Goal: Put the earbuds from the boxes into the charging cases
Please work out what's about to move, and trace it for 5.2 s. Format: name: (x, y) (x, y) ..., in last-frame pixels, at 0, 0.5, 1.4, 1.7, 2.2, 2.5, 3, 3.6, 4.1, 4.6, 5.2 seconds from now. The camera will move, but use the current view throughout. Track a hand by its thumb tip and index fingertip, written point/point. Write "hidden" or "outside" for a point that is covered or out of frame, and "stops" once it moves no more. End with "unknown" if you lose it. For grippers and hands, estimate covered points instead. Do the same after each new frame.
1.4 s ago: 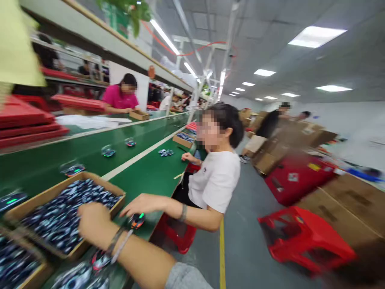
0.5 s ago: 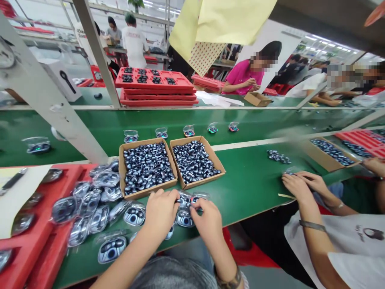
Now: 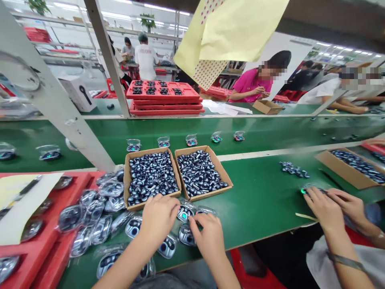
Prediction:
clear-lidded charging case: (187, 235) (187, 235) (187, 235) (187, 235) (195, 238) (189, 236) stops
glossy blue earbud: hidden hidden (144, 203) (169, 233) hidden hidden hidden hidden hidden hidden hidden
glossy blue earbud: hidden hidden (191, 192) (195, 231) (197, 240) hidden hidden hidden hidden hidden hidden
glossy blue earbud: hidden hidden hidden hidden hidden hidden hidden (145, 199) (157, 233) (155, 241) hidden
glossy blue earbud: hidden hidden hidden hidden hidden hidden hidden hidden hidden (190, 177) (174, 256)
left hand: (175, 203)/(176, 204) (160, 185)/(166, 182) (146, 207)/(150, 193) (170, 238)/(169, 230) (189, 236)/(188, 236) (175, 214)/(176, 210) (156, 185)/(160, 181) (144, 203)/(150, 193) (156, 238)/(162, 228) (155, 245)/(158, 240) (161, 245)/(160, 236)
right hand: (193, 215)/(192, 223) (188, 183)/(181, 183) (191, 186)/(189, 188) (197, 234)/(195, 234) (198, 243)/(199, 244) (196, 252)/(191, 247) (190, 180)/(186, 174) (195, 174)/(194, 173) (195, 174)/(197, 171) (190, 178)/(188, 176) (174, 262)/(173, 252)

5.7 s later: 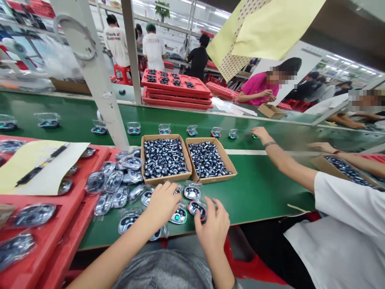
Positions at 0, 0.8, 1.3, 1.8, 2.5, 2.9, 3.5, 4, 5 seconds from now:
clear-lidded charging case: (192, 192) (239, 191) (229, 186) stops
clear-lidded charging case: (197, 209) hidden hidden (269, 177) hidden hidden hidden hidden hidden
clear-lidded charging case: (178, 215) (236, 205) (234, 197) (232, 198) stops
clear-lidded charging case: (173, 191) (173, 191) (173, 191) (173, 191) (173, 191) (175, 192) (179, 194) (251, 188) (239, 184)
left hand: (179, 203)/(180, 200) (237, 193)/(235, 190) (194, 167)/(193, 165) (171, 164)/(174, 162) (157, 169)/(164, 165) (172, 190)/(173, 188) (161, 168)/(163, 162) (161, 162)/(165, 158) (155, 221)/(158, 216)

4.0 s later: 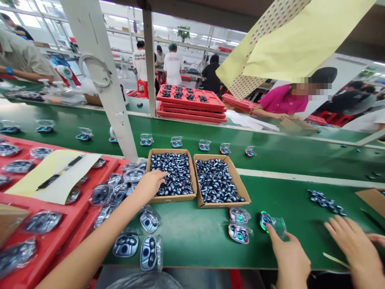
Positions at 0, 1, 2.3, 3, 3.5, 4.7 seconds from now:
clear-lidded charging case: (268, 222) (248, 223) hidden hidden hidden hidden
clear-lidded charging case: (149, 221) (149, 221) (149, 221) (187, 223) stops
clear-lidded charging case: (149, 253) (149, 254) (167, 245) (257, 211) stops
glossy blue earbud: hidden (201, 218) (176, 232) hidden hidden hidden
left hand: (163, 179)/(168, 175) (149, 247)/(153, 242) (156, 239)/(163, 233) (188, 204)/(189, 199) (176, 184)/(178, 182) (166, 181)/(166, 182)
right hand: (271, 223)/(282, 231) (198, 217)/(199, 210) (182, 232)/(177, 230) (269, 211)/(276, 214) (193, 167)/(194, 164) (193, 214)/(190, 205)

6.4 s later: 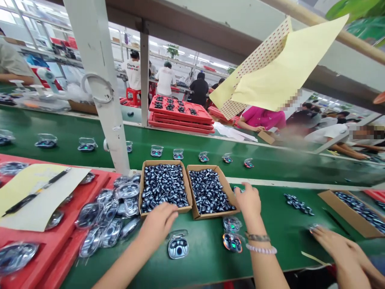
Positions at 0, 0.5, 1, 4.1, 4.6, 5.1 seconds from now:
clear-lidded charging case: (238, 191) (238, 200) stops
clear-lidded charging case: (178, 248) (178, 248) (178, 247) (159, 248) (181, 233) (181, 235)
left hand: (176, 211)/(180, 208) (174, 190)/(178, 188) (172, 247)/(174, 237) (156, 256)/(167, 237) (144, 195)/(149, 187) (158, 182)/(163, 183)
right hand: (239, 187)/(244, 184) (198, 189)/(195, 187) (202, 185)/(202, 189) (167, 256)/(159, 233) (190, 231)/(190, 220) (202, 192)/(201, 186)

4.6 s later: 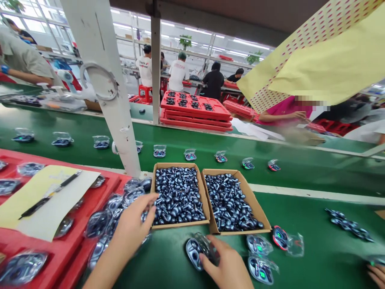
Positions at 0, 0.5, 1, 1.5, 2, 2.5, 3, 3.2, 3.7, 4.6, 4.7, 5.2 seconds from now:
clear-lidded charging case: (196, 253) (196, 257) (196, 256) (196, 257) (196, 257) (264, 204) (259, 203) stops
clear-lidded charging case: hidden hidden hidden hidden hidden hidden (141, 215) (139, 214) (137, 229) (164, 280) (171, 279) (169, 268)
glossy blue earbud: hidden hidden (218, 198) (219, 230) hidden hidden hidden hidden hidden hidden hidden hidden
left hand: (154, 208)/(159, 197) (169, 190)/(175, 190) (191, 242)/(199, 245) (188, 248)/(196, 247) (184, 249)/(194, 248) (130, 210)/(130, 196) (140, 224)/(146, 206) (141, 219)/(145, 206) (132, 243)/(139, 234) (166, 288)/(168, 257) outside/(176, 261) (170, 279)/(171, 248)
right hand: (207, 254)/(206, 238) (220, 203)/(218, 195) (220, 200)/(217, 199) (220, 230)/(217, 227) (209, 260)/(205, 242) (280, 210)/(281, 210) (269, 199)/(273, 202) (220, 218)/(220, 211) (143, 241)/(146, 231) outside/(168, 282) outside/(170, 273) (180, 281)/(166, 257)

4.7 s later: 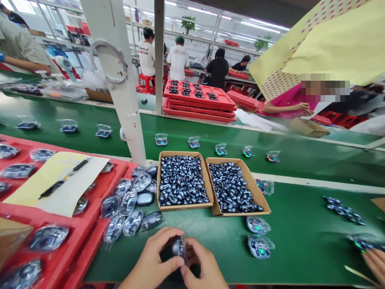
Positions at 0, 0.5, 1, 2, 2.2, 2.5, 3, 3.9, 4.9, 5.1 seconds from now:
clear-lidded charging case: (179, 250) (177, 242) (182, 249) (182, 258) (187, 273) (193, 257) (187, 235) (205, 236) (208, 239) (208, 240)
left hand: (182, 261)/(183, 236) (179, 250)/(179, 225) (174, 253)/(175, 230) (179, 242)/(176, 260) (182, 257)/(181, 266) (190, 244)/(179, 263) (182, 226)/(183, 234) (186, 176)/(192, 175) (206, 232)/(215, 225) (207, 232)/(213, 227)
right hand: (182, 267)/(179, 246) (188, 252)/(174, 232) (200, 247)/(194, 226) (184, 250)/(182, 249) (236, 214)/(220, 213) (195, 236)/(188, 239) (189, 230)/(188, 222) (226, 189)/(226, 184) (222, 245)/(219, 228) (220, 240)/(217, 226)

